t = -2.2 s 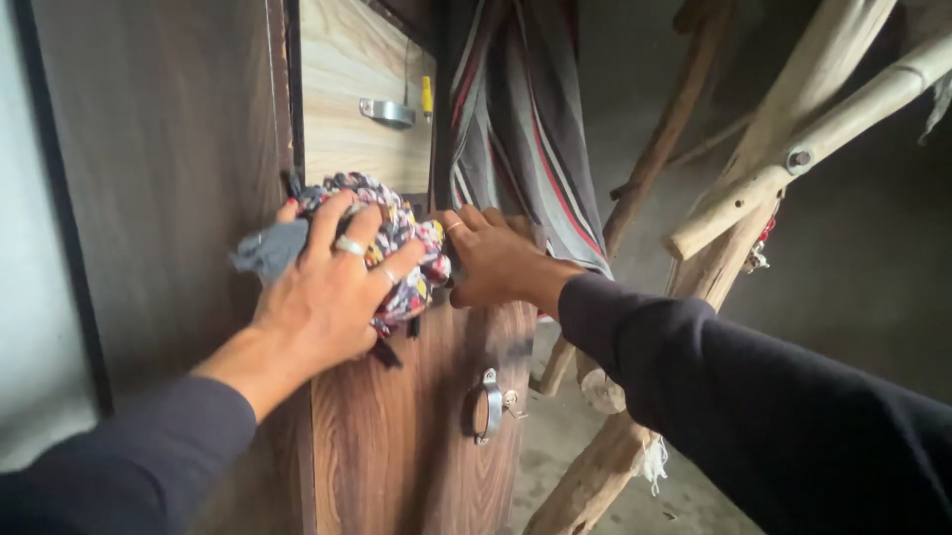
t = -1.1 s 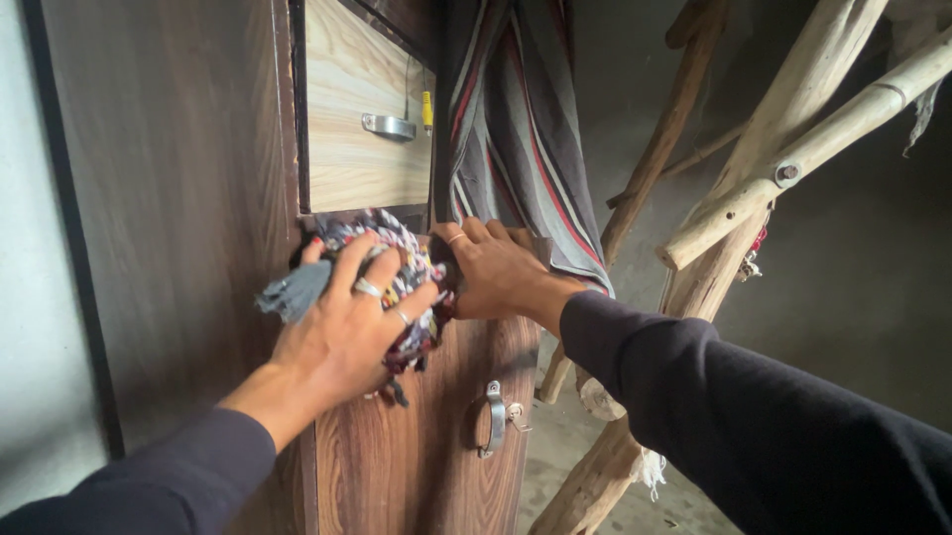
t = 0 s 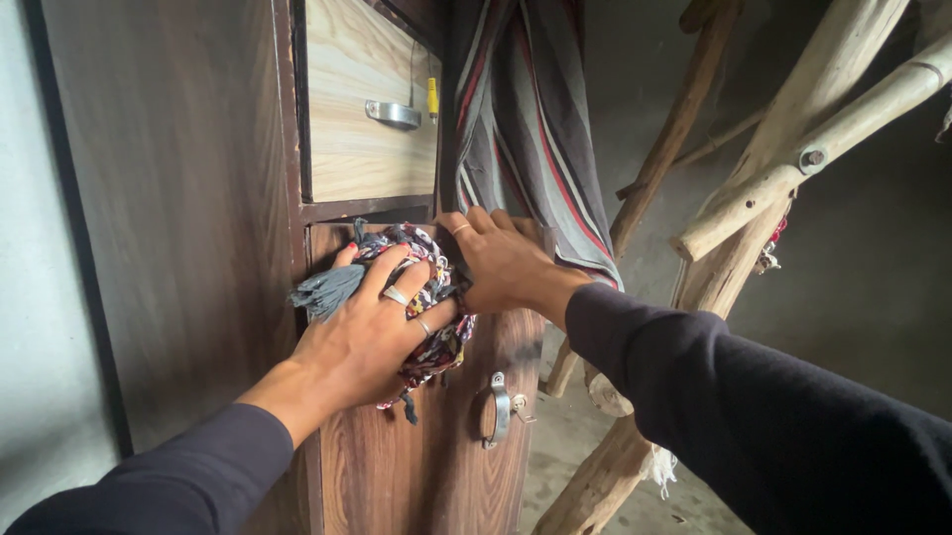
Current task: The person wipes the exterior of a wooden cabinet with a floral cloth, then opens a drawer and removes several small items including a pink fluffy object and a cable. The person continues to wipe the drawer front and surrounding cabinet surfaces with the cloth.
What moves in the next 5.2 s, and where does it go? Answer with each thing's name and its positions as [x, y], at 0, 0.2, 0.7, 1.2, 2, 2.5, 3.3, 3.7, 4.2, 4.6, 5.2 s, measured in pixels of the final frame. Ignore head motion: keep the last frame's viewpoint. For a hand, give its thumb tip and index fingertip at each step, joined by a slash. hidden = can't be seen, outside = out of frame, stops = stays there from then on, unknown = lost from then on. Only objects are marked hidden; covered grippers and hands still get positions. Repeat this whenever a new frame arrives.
floral cloth: [399, 305] [399, 304] [399, 306] [397, 309] [414, 318] [416, 338] [387, 252] [418, 294] [417, 341] [394, 313] [417, 353]
left hand: [414, 360]/[451, 309] [417, 362]/[456, 306] [416, 354]/[451, 311] [411, 363]/[455, 310] [407, 382]/[462, 334] [373, 428]/[454, 369] [375, 309]/[427, 250] [384, 333]/[445, 303] [382, 382]/[420, 357] [393, 341]/[435, 315] [361, 393]/[434, 355]

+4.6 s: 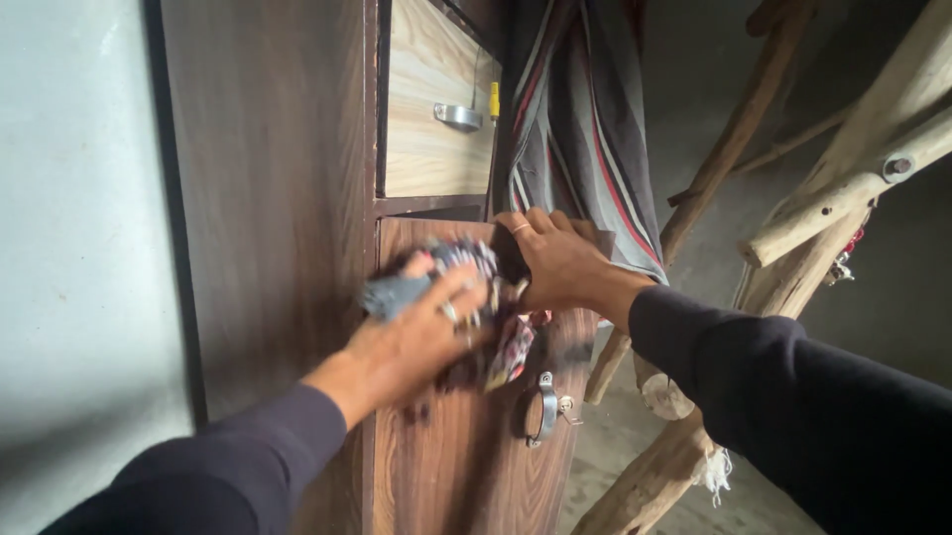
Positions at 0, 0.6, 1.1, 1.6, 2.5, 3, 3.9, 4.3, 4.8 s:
floral cloth: [454, 308] [473, 348] [474, 344] [466, 288] [441, 241] [452, 261] [476, 337] [470, 300] [475, 291]
left hand: [451, 334]/[494, 311] [419, 383]/[490, 350] [439, 406]/[496, 370] [457, 337]/[500, 286] [423, 305]/[485, 249] [437, 332]/[490, 286] [451, 379]/[504, 340] [456, 331]/[494, 295] [458, 335]/[492, 288]
right hand: [509, 306]/[504, 217] [521, 311]/[508, 218] [512, 315]/[502, 220] [518, 312]/[501, 223] [501, 310]/[514, 213] [527, 303]/[512, 218] [525, 317]/[508, 223] [518, 309]/[507, 222] [521, 303]/[521, 254]

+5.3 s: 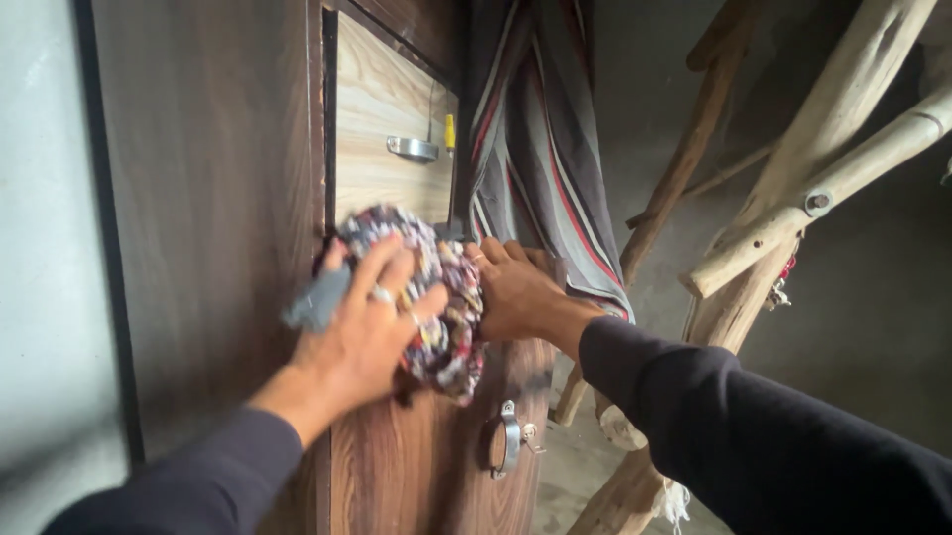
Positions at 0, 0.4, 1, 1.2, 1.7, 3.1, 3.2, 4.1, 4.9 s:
floral cloth: [414, 297] [412, 295] [409, 277] [413, 274] [422, 276] [417, 221] [410, 207] [446, 260] [427, 242]
dark wooden cabinet door: [437, 428] [437, 425] [440, 424] [441, 425] [437, 429] [425, 407] [430, 412] [410, 417] [417, 389]
drawer with light wood front: [394, 137] [394, 137] [394, 137] [394, 137] [394, 137] [394, 137] [394, 137] [394, 137] [378, 81]
left hand: [413, 355]/[438, 288] [397, 346]/[452, 310] [394, 340]/[453, 276] [426, 334]/[451, 259] [438, 341]/[460, 254] [409, 273]/[429, 197] [419, 267]/[421, 180] [433, 302]/[463, 246] [440, 296]/[460, 255]
right hand: [468, 331]/[470, 244] [484, 326]/[470, 240] [473, 333]/[471, 242] [468, 329]/[469, 246] [467, 312]/[467, 261] [459, 288]/[450, 274] [447, 252]/[441, 212] [439, 259]/[420, 236] [454, 140]/[449, 125]

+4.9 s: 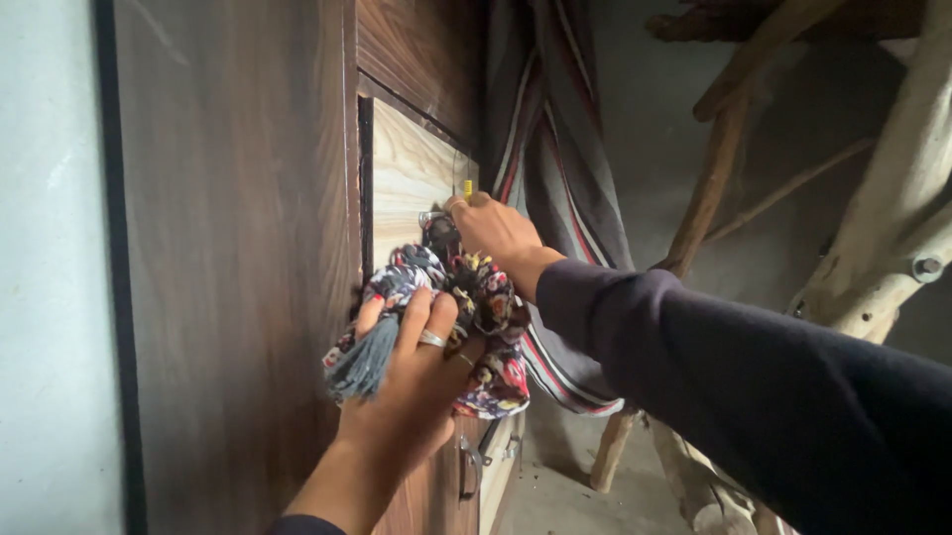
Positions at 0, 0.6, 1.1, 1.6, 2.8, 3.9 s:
floral cloth: [446, 327] [453, 374] [519, 357] [508, 333] [519, 322] [569, 369]
drawer with light wood front: [419, 201] [409, 187] [445, 187] [470, 166] [598, 209] [555, 201]
left hand: [459, 379]/[479, 338] [443, 409]/[469, 359] [482, 393]/[511, 307] [466, 362]/[484, 282] [540, 358]/[484, 238] [561, 379]/[558, 251]
right hand: [463, 224]/[457, 210] [456, 213]/[455, 204] [530, 216]/[526, 214] [449, 80]/[452, 116] [501, 135]/[489, 143] [526, 107]/[543, 133]

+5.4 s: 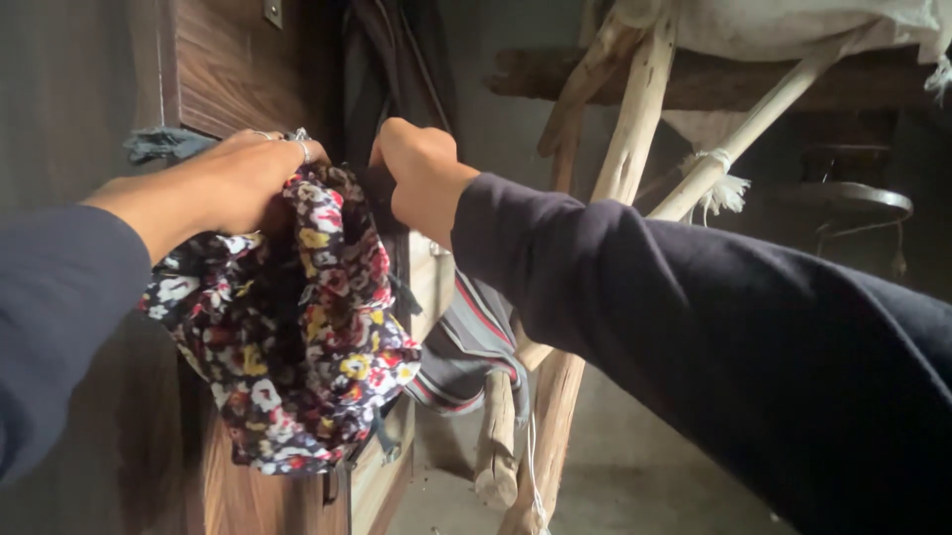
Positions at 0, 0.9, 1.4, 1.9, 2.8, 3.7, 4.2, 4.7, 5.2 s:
floral cloth: [290, 320] [331, 314] [293, 383] [180, 453] outside outside outside outside outside
drawer with light wood front: [372, 275] [417, 242] [388, 286] [318, 359] [207, 508] outside outside outside outside
left hand: [284, 211]/[322, 165] [316, 198]/[329, 169] [265, 234]/[282, 225] [235, 276]/[258, 267] [235, 417]/[288, 346] outside outside outside outside
right hand: [369, 151]/[368, 146] [392, 122]/[365, 115] [382, 163]/[361, 166] [388, 243]/[341, 229] [367, 311]/[351, 278] outside outside outside outside

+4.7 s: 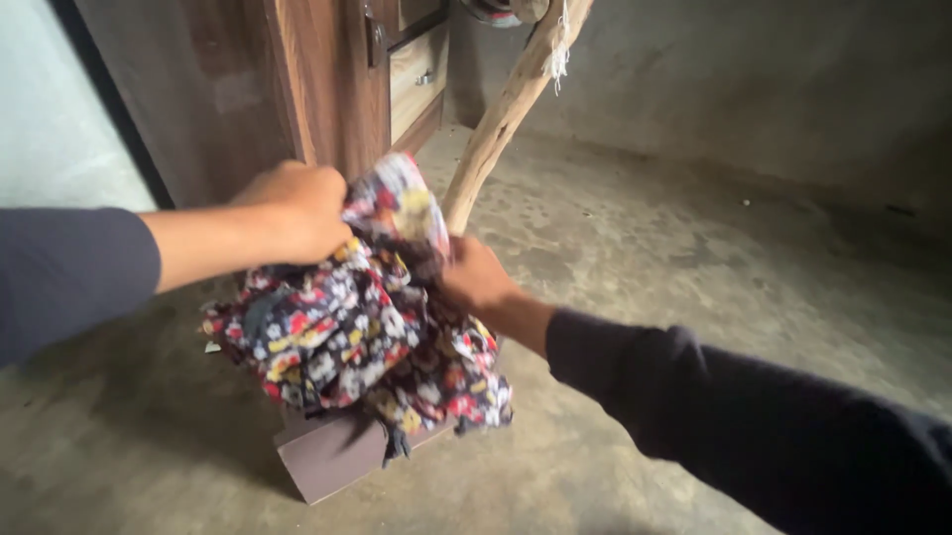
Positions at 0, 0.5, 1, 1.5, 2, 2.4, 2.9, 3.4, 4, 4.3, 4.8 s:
floral cloth: [357, 312] [134, 188] [204, 395] [144, 381] stops
drawer with light wood front: [379, 379] [375, 352] stops
bunch of small items with white cable: [382, 298] [348, 355] [348, 355] [348, 355] [382, 321] [382, 329] [379, 342] [391, 324] [395, 333] [393, 333] [382, 312]
left hand: [338, 236]/[331, 215] [95, 103]/[66, 51] [264, 300]/[265, 250] [363, 357]/[380, 336] [384, 356]/[382, 360] [373, 342]/[363, 342] [371, 338]/[377, 306] [371, 332]/[371, 316] [361, 345]/[365, 322] [369, 362]/[368, 324] [370, 341]/[363, 278]
right hand: [431, 262]/[427, 253] [287, 319]/[306, 230] [353, 325]/[357, 253] [402, 360]/[398, 296] [401, 368]/[394, 344] [392, 364]/[391, 347] [397, 333]/[399, 327] [406, 332]/[406, 296] [413, 365]/[423, 368] [389, 343]/[397, 343] [397, 316]/[395, 312]

